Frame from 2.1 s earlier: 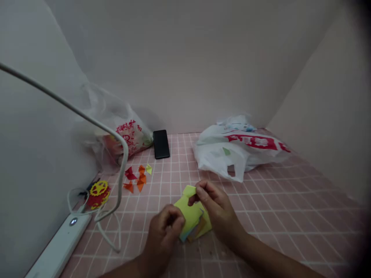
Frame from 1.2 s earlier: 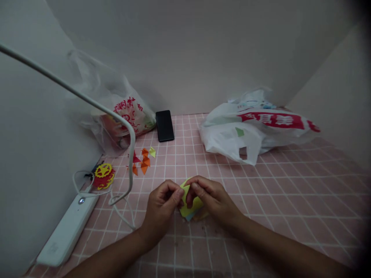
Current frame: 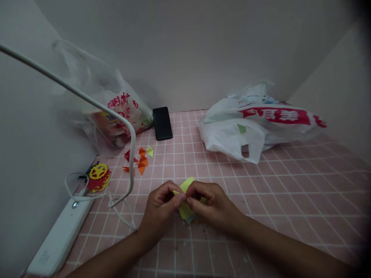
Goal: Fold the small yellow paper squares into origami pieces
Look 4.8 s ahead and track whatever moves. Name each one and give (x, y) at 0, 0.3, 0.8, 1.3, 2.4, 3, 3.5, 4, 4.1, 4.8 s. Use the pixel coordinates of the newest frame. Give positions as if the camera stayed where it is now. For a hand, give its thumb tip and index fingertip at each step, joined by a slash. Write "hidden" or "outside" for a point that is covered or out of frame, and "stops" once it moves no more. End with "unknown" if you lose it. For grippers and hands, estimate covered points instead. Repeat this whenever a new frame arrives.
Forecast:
small yellow folded paper: (181, 196) (183, 201) (182, 203) (185, 193) (186, 192) (186, 190) stops
left hand: (186, 195)/(183, 201) (181, 191)/(180, 206) (181, 188)/(178, 207) (187, 196)/(182, 210) (185, 192)/(179, 204) (186, 192)/(179, 202) (183, 191)/(180, 189) (181, 190)/(177, 185) (181, 190)/(177, 185) (183, 192)/(180, 193)
right hand: (185, 199)/(191, 207) (185, 200)/(191, 207) (183, 202)/(189, 213) (187, 192)/(192, 202) (190, 189)/(196, 198) (190, 189)/(195, 197) (188, 191)/(191, 198) (187, 193)/(187, 197) (187, 192)/(187, 197) (189, 191)/(191, 198)

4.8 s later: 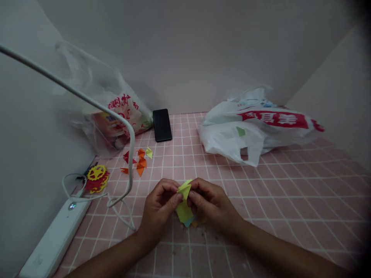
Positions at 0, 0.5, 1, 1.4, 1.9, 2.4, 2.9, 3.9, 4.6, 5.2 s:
small yellow folded paper: (185, 191) (184, 194) (183, 194) (182, 194) (182, 198) (183, 197) (182, 199) (182, 200) stops
left hand: (182, 194)/(178, 195) (185, 202)/(186, 202) (180, 195)/(183, 198) (181, 197)/(181, 198) (180, 194)/(179, 200) (178, 191)/(180, 194) (179, 192)/(179, 198) (180, 194)/(180, 199) (184, 198)/(182, 205) (183, 199)/(182, 204)
right hand: (187, 193)/(189, 200) (186, 195)/(190, 202) (184, 193)/(190, 195) (184, 197)/(187, 202) (185, 199)/(191, 207) (187, 196)/(192, 202) (186, 200)/(191, 206) (186, 203)/(192, 207) (184, 197)/(191, 204) (186, 199)/(192, 207)

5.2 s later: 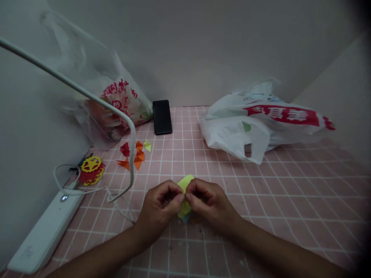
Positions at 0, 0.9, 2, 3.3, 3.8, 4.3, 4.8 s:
small yellow folded paper: (184, 198) (187, 195) (185, 188) stops
left hand: (183, 195)/(181, 200) (191, 198)/(183, 204) (184, 190)/(182, 184) (180, 191)/(180, 192) (178, 194)/(180, 196) (179, 192)/(181, 192) (178, 192)/(182, 190)
right hand: (186, 195)/(192, 204) (187, 189)/(192, 197) (187, 185)/(194, 190) (186, 185)/(193, 192) stops

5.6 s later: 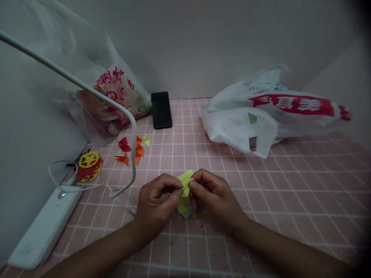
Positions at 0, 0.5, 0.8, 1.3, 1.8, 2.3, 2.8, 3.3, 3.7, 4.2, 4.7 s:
left hand: (177, 189)/(181, 191) (182, 190)/(182, 190) (180, 189)/(182, 188) (182, 190)/(191, 183) (180, 185)/(185, 187) (182, 184)/(181, 189) (183, 184)/(181, 189) (184, 186)/(180, 190) (180, 181)/(181, 184) (187, 186)/(183, 195) (183, 182)/(186, 194)

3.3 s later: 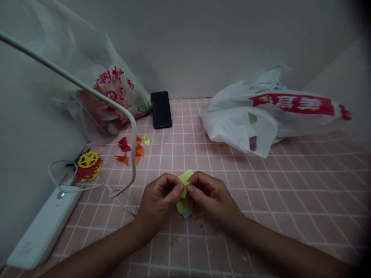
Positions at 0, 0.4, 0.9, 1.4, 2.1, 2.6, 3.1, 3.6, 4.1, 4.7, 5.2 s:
small yellow folded paper: (185, 189) (184, 188) (186, 186) (185, 185) (185, 187) (185, 185) (184, 185) (185, 187) (184, 184) (184, 190) (180, 183)
left hand: (184, 185)/(180, 190) (180, 181)/(181, 184) (187, 185)/(183, 195) (183, 182)/(186, 194) (184, 184)/(184, 193) (189, 189)/(186, 194) (186, 188)/(185, 195) (183, 187)/(183, 195) (184, 185)/(184, 193) (175, 189)/(182, 192) (167, 179)/(174, 176)
right hand: (186, 187)/(190, 194) (187, 181)/(190, 191) (189, 181)/(191, 190) (189, 182)/(190, 190) (188, 183)/(190, 192) (190, 181)/(192, 190) (189, 183)/(190, 188) (189, 184)/(189, 193) (190, 181)/(191, 190) (189, 179)/(189, 191) (185, 182)/(190, 193)

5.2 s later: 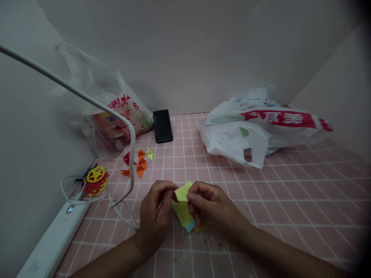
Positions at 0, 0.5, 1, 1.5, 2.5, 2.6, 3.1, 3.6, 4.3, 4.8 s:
small yellow folded paper: (181, 195) (187, 194) (185, 199) (187, 203) (186, 203) (186, 203) (186, 201) stops
left hand: (170, 192)/(176, 189) (185, 196)/(181, 203) (181, 192)/(183, 203) (185, 196)/(184, 204) (186, 196)/(184, 204) (186, 196)/(184, 204) (185, 195)/(183, 206) (186, 197)/(183, 208) (188, 199)/(183, 210) (188, 199)/(184, 209)
right hand: (186, 194)/(191, 204) (190, 184)/(193, 194) (186, 199)/(192, 203) (186, 201)/(192, 206) (185, 200)/(191, 207) (184, 200)/(191, 208) (186, 199)/(191, 208) (185, 202)/(193, 210) (189, 192)/(195, 205) (190, 190)/(193, 205)

